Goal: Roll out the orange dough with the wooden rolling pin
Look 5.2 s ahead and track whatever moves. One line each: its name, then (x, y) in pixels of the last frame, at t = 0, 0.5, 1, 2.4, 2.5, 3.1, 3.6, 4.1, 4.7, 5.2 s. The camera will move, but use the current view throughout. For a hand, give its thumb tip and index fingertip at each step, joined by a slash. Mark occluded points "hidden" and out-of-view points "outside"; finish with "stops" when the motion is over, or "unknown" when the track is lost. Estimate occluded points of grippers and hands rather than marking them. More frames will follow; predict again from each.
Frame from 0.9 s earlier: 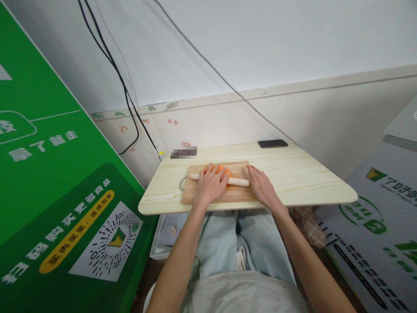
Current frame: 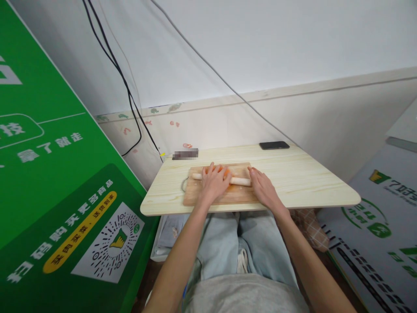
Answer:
left hand: (229, 172)/(228, 168) (229, 170)/(227, 165) (229, 164)/(228, 157) (228, 165)/(227, 165) (229, 169)/(226, 164) (230, 164)/(228, 162) (229, 174)/(228, 169) stops

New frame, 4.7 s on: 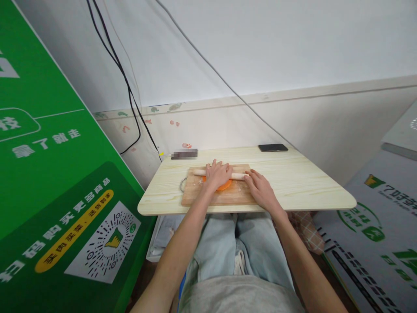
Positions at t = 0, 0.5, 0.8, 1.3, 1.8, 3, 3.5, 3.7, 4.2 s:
wooden rolling pin: (220, 175) (220, 177) (219, 177) (219, 177) (218, 184) (220, 173) (220, 175) (220, 172) (220, 177)
left hand: (230, 166)/(229, 169) (230, 170)/(229, 168) (230, 169)/(230, 169) (229, 170)/(228, 170) (229, 182)/(227, 172) (230, 165)/(227, 159) (232, 169)/(228, 163) (232, 163)/(229, 159) (228, 172)/(228, 168)

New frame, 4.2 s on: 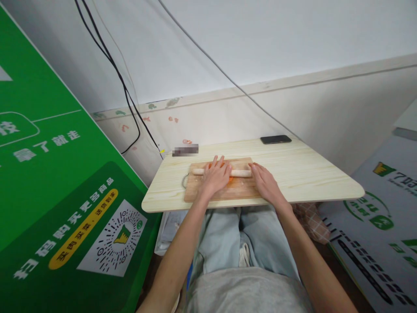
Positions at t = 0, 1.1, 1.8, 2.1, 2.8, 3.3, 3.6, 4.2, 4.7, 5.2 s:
wooden rolling pin: (222, 172) (222, 172) (222, 170) (221, 181) (222, 181) (222, 175) (221, 179) (221, 182) (224, 169) (223, 175)
left hand: (230, 167)/(230, 162) (232, 164)/(231, 164) (233, 160)/(229, 159) (231, 183)/(225, 171) (231, 182)/(228, 170) (232, 169)/(229, 164) (230, 179)/(226, 168) (230, 184)/(225, 173) (234, 159)/(228, 153) (232, 168)/(226, 160)

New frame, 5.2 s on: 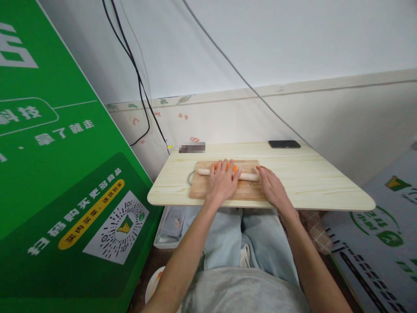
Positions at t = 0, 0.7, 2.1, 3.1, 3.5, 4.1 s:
left hand: (238, 169)/(232, 160) (236, 173)/(232, 166) (237, 174)/(232, 167) (238, 159)/(235, 155) (234, 178)/(231, 168) (231, 180)/(229, 171)

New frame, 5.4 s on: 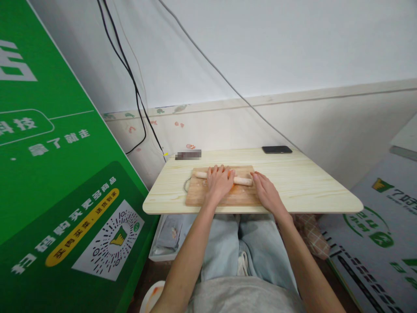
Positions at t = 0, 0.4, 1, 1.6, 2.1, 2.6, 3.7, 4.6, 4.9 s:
left hand: (233, 170)/(230, 171) (229, 181)/(227, 175) (227, 186)/(225, 178) (233, 172)/(232, 171) (236, 165)/(233, 168) (231, 180)/(228, 174) (232, 174)/(232, 174) (233, 187)/(229, 178) (233, 177)/(232, 177)

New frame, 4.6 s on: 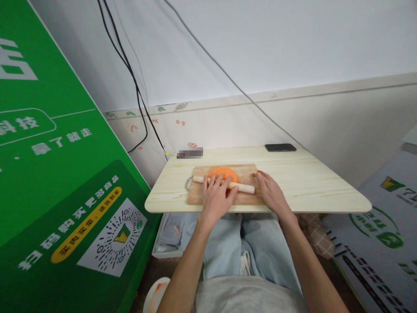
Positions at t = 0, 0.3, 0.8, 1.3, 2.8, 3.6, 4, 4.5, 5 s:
wooden rolling pin: (223, 184) (225, 179) (224, 185) (225, 182) (224, 185) (225, 184) (227, 176) (225, 184) (226, 178)
left hand: (235, 185)/(232, 177) (236, 175)/(234, 175) (231, 187)/(230, 179) (234, 180)/(232, 178) (235, 183)/(232, 178) (233, 189)/(231, 178) (242, 169)/(236, 172) (236, 183)/(233, 177) (241, 171)/(235, 173)

